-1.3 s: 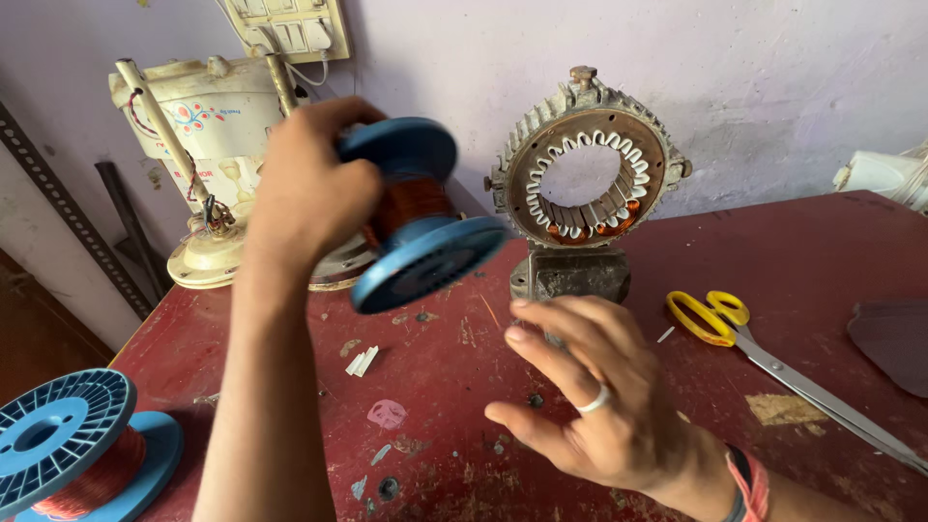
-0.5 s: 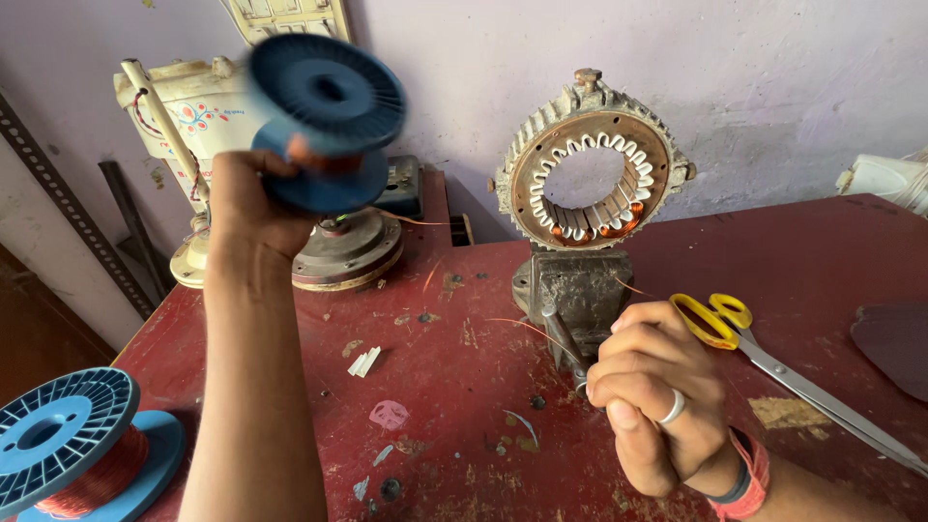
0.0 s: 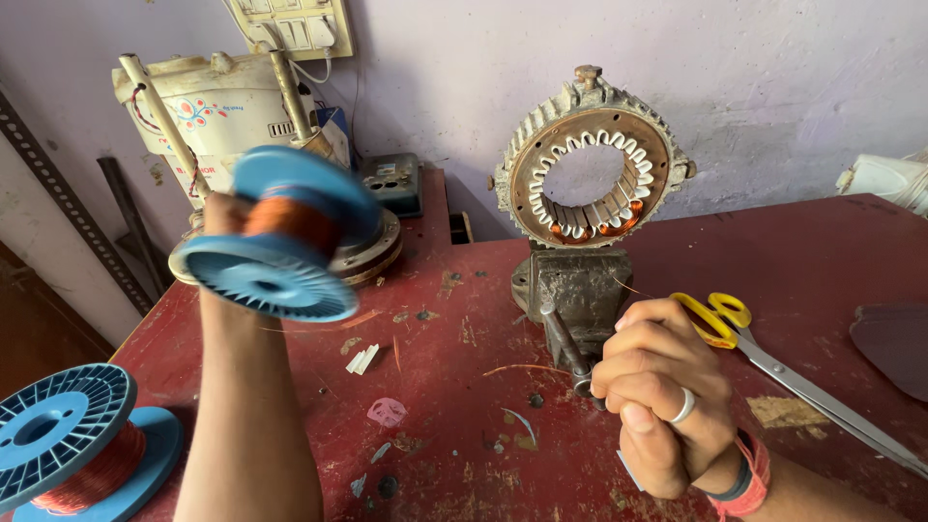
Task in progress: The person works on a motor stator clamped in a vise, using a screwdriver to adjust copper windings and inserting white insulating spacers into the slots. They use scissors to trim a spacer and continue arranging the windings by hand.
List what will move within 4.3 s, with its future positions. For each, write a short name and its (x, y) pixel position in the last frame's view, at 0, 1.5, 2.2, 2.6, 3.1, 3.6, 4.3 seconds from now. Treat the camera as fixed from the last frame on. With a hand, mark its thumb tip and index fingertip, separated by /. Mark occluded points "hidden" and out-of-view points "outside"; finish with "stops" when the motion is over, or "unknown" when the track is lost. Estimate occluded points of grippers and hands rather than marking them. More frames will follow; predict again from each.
small blue spool of copper wire: (287, 232) (512, 198) (462, 192) (382, 216) (363, 191) (399, 249) (401, 291)
left hand: (267, 195)/(285, 163) (509, 187)/(499, 100) (440, 147)/(433, 90) (370, 180)/(384, 134) (316, 164)/(333, 162) (398, 224)/(388, 192) (422, 286)/(406, 256)
right hand: (632, 398)/(623, 400) (500, 402)/(492, 379) (486, 453)/(468, 417) (512, 453)/(558, 460) (537, 457)/(590, 465) (520, 473)/(505, 438) (561, 403)/(555, 390)

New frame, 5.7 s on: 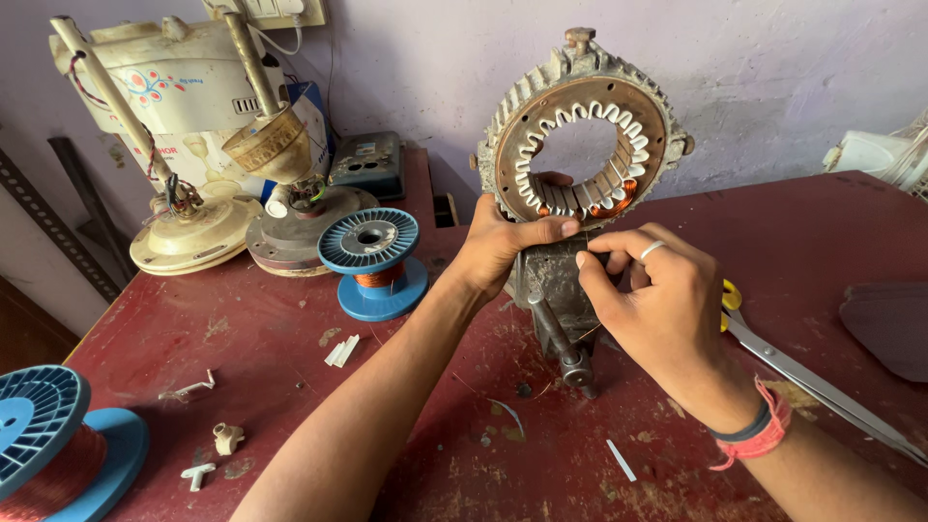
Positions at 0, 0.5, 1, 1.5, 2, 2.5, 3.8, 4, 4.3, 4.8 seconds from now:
yellow-handled scissors: (760, 347) (760, 347) (760, 347) (758, 346) (754, 330) (851, 121) (612, 95) (612, 94) (629, 82) (624, 82)
left hand: (571, 230)/(564, 186) (567, 230)/(549, 165) (559, 223)/(548, 168) (560, 218)/(538, 181) (559, 220)/(545, 182) (556, 221)/(553, 183) (557, 226)/(556, 197) stops
right hand: (585, 255)/(594, 249) (579, 258)/(595, 243) (587, 269)/(594, 271) (713, 310)/(751, 309) (720, 319)/(736, 319) (912, 87)/(856, 105) (651, 51)/(613, 75) (656, 45)/(615, 79) (678, 20)/(639, 64) (666, 22)/(640, 93)

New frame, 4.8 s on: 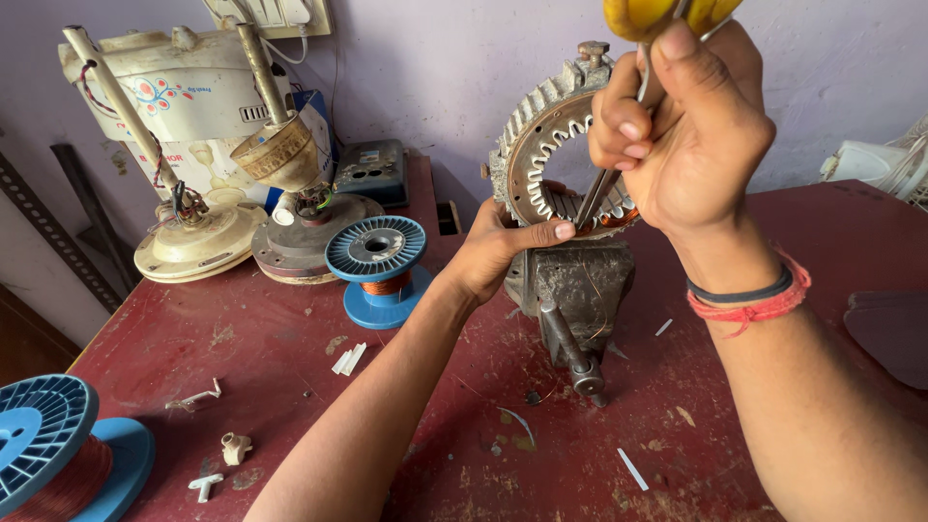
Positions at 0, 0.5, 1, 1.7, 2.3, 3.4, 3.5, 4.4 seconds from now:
yellow-handled scissors: (647, 90) (691, 82) (678, 81) (692, 79) (686, 80) (666, 96) (659, 99) (697, 79)
right hand: (688, 31)/(658, 100) (774, 8)/(694, 76) (743, 16)/(686, 71) (756, 13)/(700, 72) (751, 12)/(698, 73) (723, 30)/(657, 81) (721, 34)/(653, 81) (784, 24)/(717, 87)

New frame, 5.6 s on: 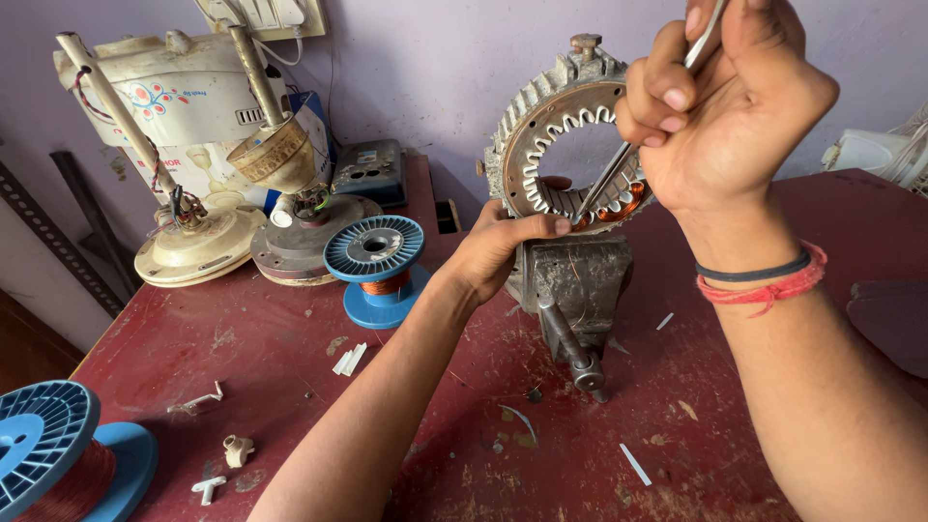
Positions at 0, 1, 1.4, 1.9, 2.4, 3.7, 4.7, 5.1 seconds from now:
yellow-handled scissors: (687, 70) (878, 53) (745, 218) (716, 251) (733, 277) (733, 277) (720, 280) (718, 285)
left hand: (558, 227)/(565, 190) (558, 230)/(555, 180) (551, 207)/(548, 163) (546, 215)/(521, 166) (557, 228)/(547, 177) (564, 220)/(561, 185) (565, 226)/(553, 174) (562, 223)/(557, 176)
right hand: (769, 3)/(694, 78) outside/(867, 67) (718, 213)/(747, 210) (694, 258)/(718, 249) (653, 224)/(668, 192) (612, 228)/(606, 216) (710, 277)/(731, 285) (706, 268)/(714, 254)

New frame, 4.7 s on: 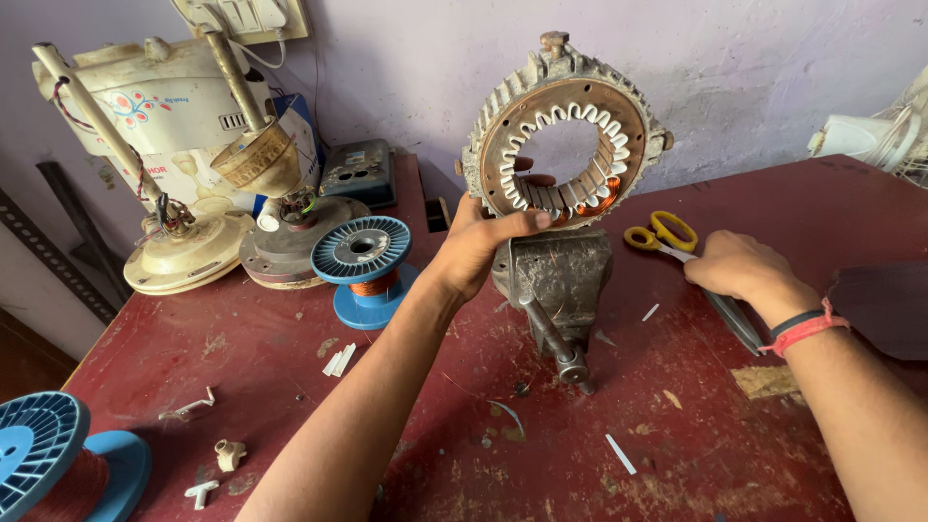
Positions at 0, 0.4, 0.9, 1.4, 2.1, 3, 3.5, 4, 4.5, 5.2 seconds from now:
yellow screwdriver: hidden hidden hidden (696, 298) (617, 260) (619, 79) (586, 95) (573, 97) (534, 101) (547, 99)
left hand: (542, 221)/(531, 170) (538, 219)/(535, 172) (534, 214)/(516, 159) (533, 217)/(524, 172) (532, 213)/(529, 180) (530, 207)/(539, 182) stops
right hand: (694, 267)/(715, 274) (689, 258)/(697, 244) (563, 264)/(576, 277) (556, 298)/(566, 313) (613, 275)/(635, 274) (583, 135)/(579, 126) (564, 153)/(566, 142) (553, 157)/(563, 145) (543, 156)/(555, 159) (542, 158)/(558, 159)

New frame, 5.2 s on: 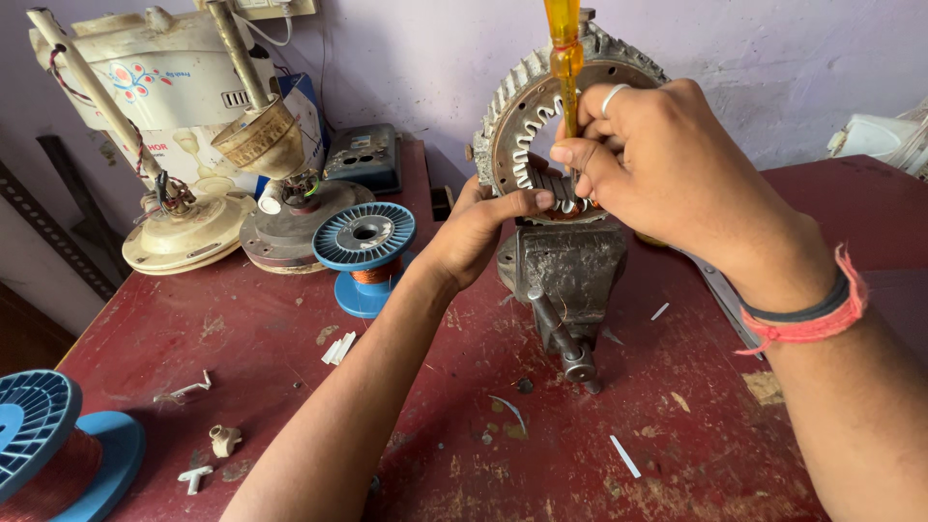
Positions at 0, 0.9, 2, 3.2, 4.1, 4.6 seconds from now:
yellow screwdriver: (568, 84) (571, 84) (593, 82) (601, 81) (618, 83) (624, 77)
right hand: (560, 148)/(577, 149) (564, 151)/(568, 158) (584, 154)/(581, 152) (588, 150)/(583, 152) (594, 152)/(588, 154) (588, 160)/(585, 163)

